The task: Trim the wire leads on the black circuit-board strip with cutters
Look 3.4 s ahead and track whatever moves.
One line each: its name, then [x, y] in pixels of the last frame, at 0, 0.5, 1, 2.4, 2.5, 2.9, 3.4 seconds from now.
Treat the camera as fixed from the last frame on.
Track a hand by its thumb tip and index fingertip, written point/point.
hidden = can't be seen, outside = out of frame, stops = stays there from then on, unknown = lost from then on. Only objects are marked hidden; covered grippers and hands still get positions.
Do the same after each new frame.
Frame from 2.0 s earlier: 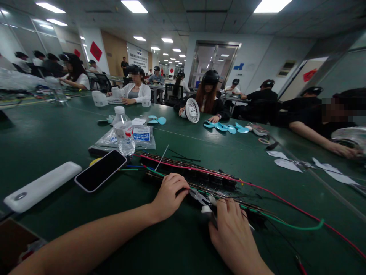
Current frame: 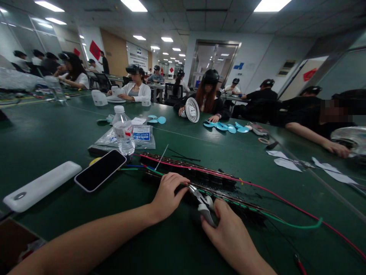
grey and white handled cutters: [209, 212] [210, 216] [197, 224] stops
left hand: [186, 188]/[190, 183] [189, 191]/[192, 188] [187, 189]/[191, 189] stops
right hand: [207, 214]/[211, 213] [202, 215]/[203, 214] [193, 219]/[198, 219] [183, 219]/[189, 220] [184, 220]/[189, 220] stops

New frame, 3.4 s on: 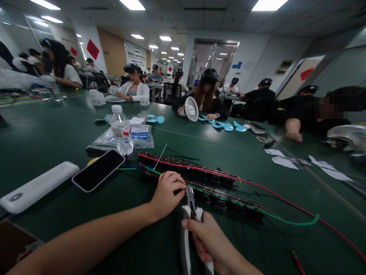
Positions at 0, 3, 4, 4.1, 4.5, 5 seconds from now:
left hand: [186, 188]/[188, 190] outside outside/[182, 267] stops

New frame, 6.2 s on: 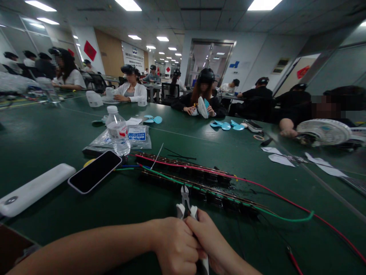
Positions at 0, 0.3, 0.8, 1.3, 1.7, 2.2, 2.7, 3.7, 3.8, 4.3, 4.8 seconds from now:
grey and white handled cutters: [188, 215] [188, 215] [188, 216] [188, 214] [188, 214] [186, 215] [186, 215] [188, 218] [187, 218] [187, 216] [197, 223]
left hand: outside/[181, 262] outside/[181, 264] outside/[180, 266] outside/[179, 266] outside outside outside/[197, 274] outside outside outside [174, 186]/[182, 176]
right hand: [185, 218]/[183, 216] [185, 219]/[183, 218] [185, 220]/[184, 218] [182, 213]/[183, 215] [183, 213]/[185, 217] [191, 205]/[186, 212] [191, 206]/[186, 211] [185, 218]/[184, 218] [186, 215]/[185, 216] [182, 216]/[184, 217] [190, 207]/[187, 214]

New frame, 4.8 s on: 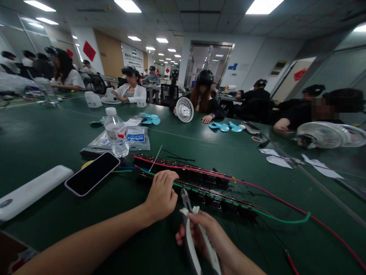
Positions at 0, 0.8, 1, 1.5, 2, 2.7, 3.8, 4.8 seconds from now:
grey and white handled cutters: [194, 226] [197, 221] [197, 222] [194, 228] [189, 243] [190, 229] [189, 223] [192, 223]
left hand: [172, 189]/[180, 178] [180, 190]/[183, 185] [181, 190]/[183, 185] [182, 192]/[183, 185] [182, 191]/[182, 184] [184, 189]/[186, 189] stops
right hand: [188, 210]/[185, 216] [197, 216]/[190, 232] [197, 226]/[186, 231] [196, 223]/[198, 238] [190, 238]/[196, 263] [192, 234]/[172, 225] [189, 223]/[173, 219] [191, 218]/[196, 229]

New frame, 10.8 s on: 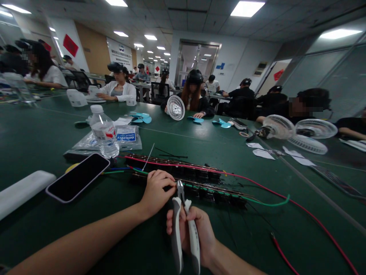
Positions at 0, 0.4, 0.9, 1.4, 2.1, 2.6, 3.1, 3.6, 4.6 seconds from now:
grey and white handled cutters: [184, 216] [185, 218] [184, 218] [184, 219] [183, 222] [182, 227] [182, 223] [182, 221] [181, 217]
left hand: [175, 185]/[176, 188] [175, 185]/[177, 188] [175, 185]/[177, 188] [176, 185]/[177, 188] [176, 185]/[179, 182] stops
right hand: [185, 216]/[177, 213] [187, 216]/[182, 217] [186, 218]/[177, 219] [187, 218]/[181, 218] [181, 213]/[183, 226] [178, 222]/[164, 223] [182, 224]/[169, 221] [183, 219]/[170, 217] [185, 220]/[182, 216]

